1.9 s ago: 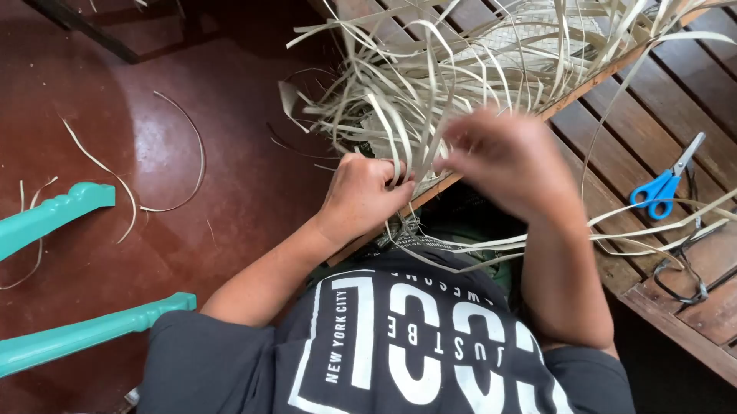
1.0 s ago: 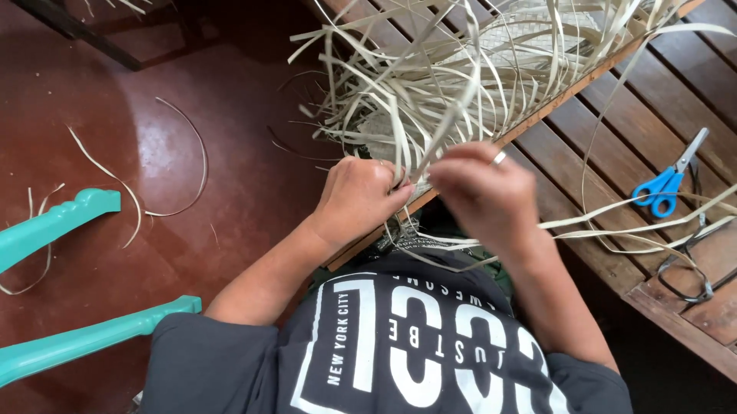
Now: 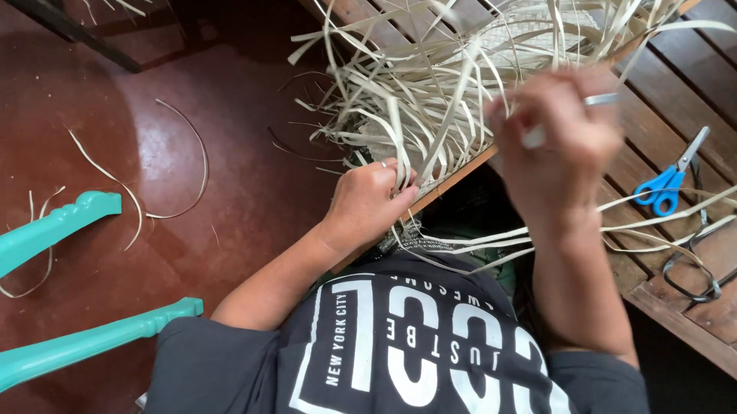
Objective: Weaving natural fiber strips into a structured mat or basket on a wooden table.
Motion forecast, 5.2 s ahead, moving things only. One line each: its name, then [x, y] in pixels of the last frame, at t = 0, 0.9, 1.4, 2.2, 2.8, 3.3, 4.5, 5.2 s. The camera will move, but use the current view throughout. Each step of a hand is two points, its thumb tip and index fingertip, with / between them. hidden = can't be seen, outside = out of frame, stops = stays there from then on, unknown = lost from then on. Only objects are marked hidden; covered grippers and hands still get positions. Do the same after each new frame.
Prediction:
long wooden slat: [481, 159] [515, 136] [516, 135] [518, 139] [509, 145] [503, 147] [499, 152] [536, 138]
left hand: [412, 188]/[402, 195] [416, 190]/[402, 190] [420, 185]/[400, 192] [427, 189]/[403, 187] [429, 189]/[394, 197] [427, 179]/[390, 190] [430, 184]/[417, 181] [449, 178]/[452, 166]
right hand: [490, 89]/[502, 110] [452, 199]/[458, 199] [460, 199]/[465, 194] [443, 164]/[451, 157] [435, 231]/[445, 222] unknown

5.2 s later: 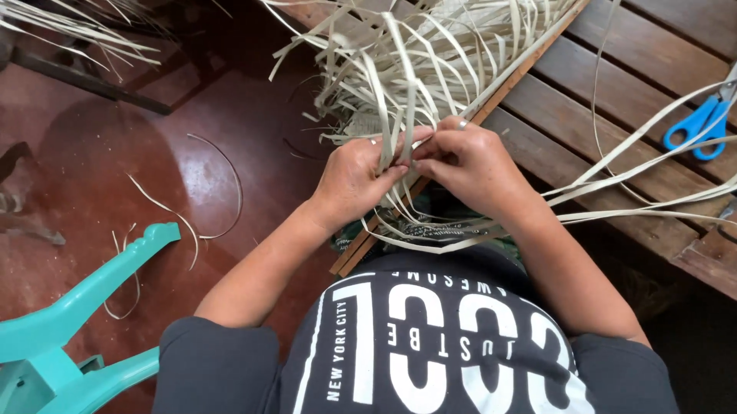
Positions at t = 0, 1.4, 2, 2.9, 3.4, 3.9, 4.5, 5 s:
woven fiber mat with loose strips: [415, 69] [461, 62] [429, 69] [431, 69] [426, 72] stops
long wooden slat: [480, 115] [476, 123] [474, 124] [486, 118] [467, 135] [465, 132] [465, 128] [493, 106]
left hand: [416, 170]/[417, 157] [424, 70]/[425, 56] [398, 190]/[376, 142] [412, 177]/[401, 175] [416, 181]/[399, 183] [405, 166]/[395, 178] [414, 159]/[410, 157] [411, 166]/[409, 122]
right hand: [416, 167]/[421, 158] [397, 202]/[408, 204] [419, 192]/[418, 184] [410, 160]/[424, 154] [424, 209]/[427, 206] unknown

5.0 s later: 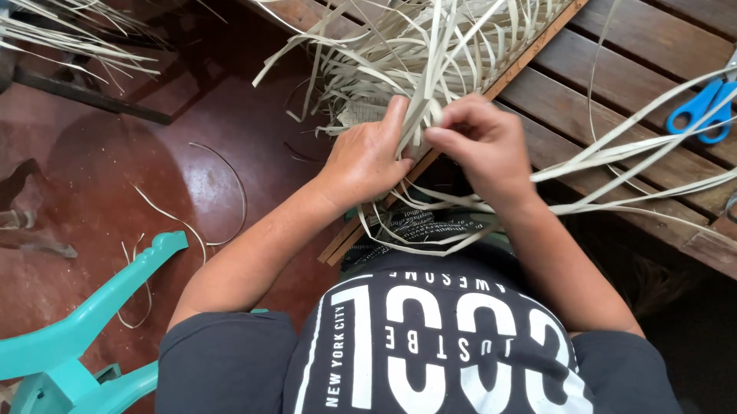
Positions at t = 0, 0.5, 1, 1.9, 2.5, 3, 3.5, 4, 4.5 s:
woven fiber mat with loose strips: [415, 63] [413, 61] [420, 56] [429, 55] [434, 57] [518, 30] [556, 47] [480, 69] [454, 87]
long wooden slat: [489, 95] [457, 126] [460, 122] [498, 87] [484, 103] [499, 92] [490, 102] [462, 133] [462, 133]
left hand: [409, 161]/[405, 117] [408, 154]/[419, 101] [411, 150]/[423, 102] [424, 159]/[428, 99] [427, 169]/[426, 113] [446, 151]/[432, 105] [439, 154]/[435, 110] [435, 96]/[432, 58] [315, 31]/outside
right hand: [427, 133]/[438, 128] [524, 183]/[524, 165] [704, 133]/[672, 142] [421, 124]/[429, 128] [431, 145]/[438, 142] [600, 198]/[603, 191] outside [429, 210]/[449, 210] [473, 239]/[484, 220]

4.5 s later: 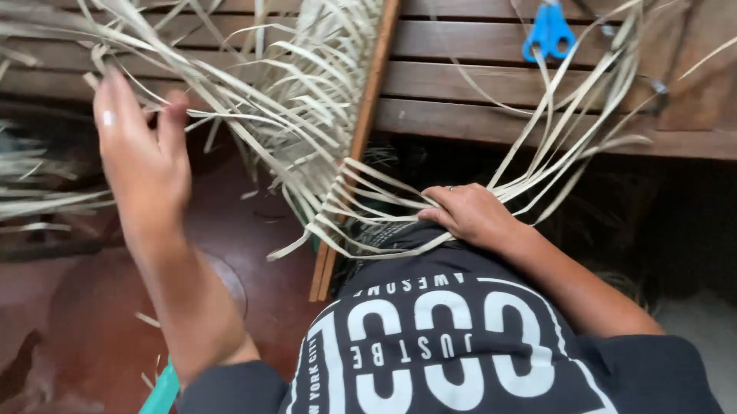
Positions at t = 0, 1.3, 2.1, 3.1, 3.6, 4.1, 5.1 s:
woven fiber mat with loose strips: [317, 98] [272, 126] [270, 78] [278, 80] [292, 97] [284, 114] [242, 138]
long wooden slat: [362, 132] [360, 133] [367, 94] [360, 108] [363, 120] [362, 114] [332, 127]
left hand: [177, 101]/[111, 68] [310, 207]/[299, 200] [304, 184]/[275, 174] [253, 161]/[249, 154] [309, 183]/[294, 202] [349, 258]/[308, 227] [295, 255]/[270, 211]
right hand: [421, 216]/[427, 197] [339, 208]/[328, 200] [329, 156]/[326, 154] [385, 110]/[379, 109] [364, 145]/[356, 138] [432, 77]/[426, 77] [438, 83]/[435, 87]

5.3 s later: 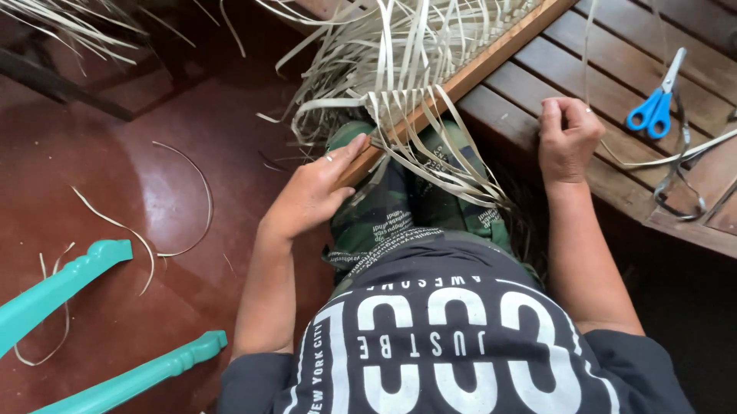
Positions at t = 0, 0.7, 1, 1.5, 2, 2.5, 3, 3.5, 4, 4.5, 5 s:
woven fiber mat with loose strips: [409, 44] [446, 53] [443, 58] [438, 66] [458, 46] [473, 33] outside [518, 5] [491, 27] [474, 35] [465, 51]
long wooden slat: [457, 87] [479, 98] [490, 93] [500, 83] [485, 98] [494, 96] [510, 74] [511, 75] [506, 82] [489, 100] [488, 103]
left hand: [347, 193]/[363, 136] [371, 219]/[386, 174] [376, 240]/[391, 190] [482, 227]/[482, 228] [423, 149]/[449, 147] [438, 146]/[465, 146] [436, 101]/[466, 36] [464, 106]/[472, 126] [468, 136]/[459, 145] [274, 95]/[287, 103] [420, 42]/[429, 15]
right hand: [554, 101]/[545, 108] [481, 118]/[473, 109] [462, 126]/[455, 118] [456, 135]/[467, 137] [453, 137]/[450, 130] [451, 135]/[451, 132] [452, 150]/[453, 141] [463, 143]/[460, 135] [470, 135]/[466, 132] [459, 137]/[462, 136] [460, 140]/[458, 138]

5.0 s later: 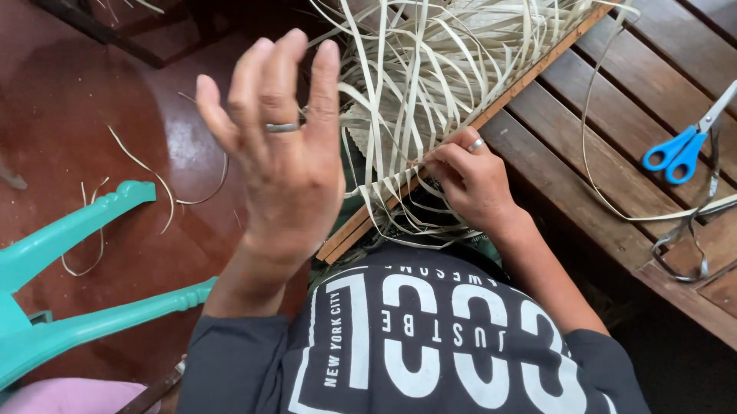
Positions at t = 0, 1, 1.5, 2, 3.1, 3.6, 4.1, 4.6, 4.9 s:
woven fiber mat with loose strips: [438, 75] [435, 71] [425, 72] [418, 76] [424, 80] [419, 79] [421, 74] [417, 83] [417, 88]
long wooden slat: [478, 122] [476, 121] [472, 125] [469, 128] [463, 137] [472, 127] [470, 130] [460, 140] [456, 145]
left hand: [341, 88]/[350, 61] [108, 52]/[134, 72] [414, 154]/[417, 158] [267, 73]/[271, 82] [383, 171]/[374, 179] [389, 173]/[383, 172] [396, 157]/[395, 160] [401, 172]/[397, 185] [396, 172]/[387, 182]
right hand: [431, 162]/[430, 161] [436, 175]/[443, 178] [437, 177]/[437, 174] [414, 175]/[416, 170] [429, 177]/[423, 178] [415, 161]/[412, 156] [408, 161]/[407, 159] [414, 204]/[413, 200] [406, 196]/[399, 205]

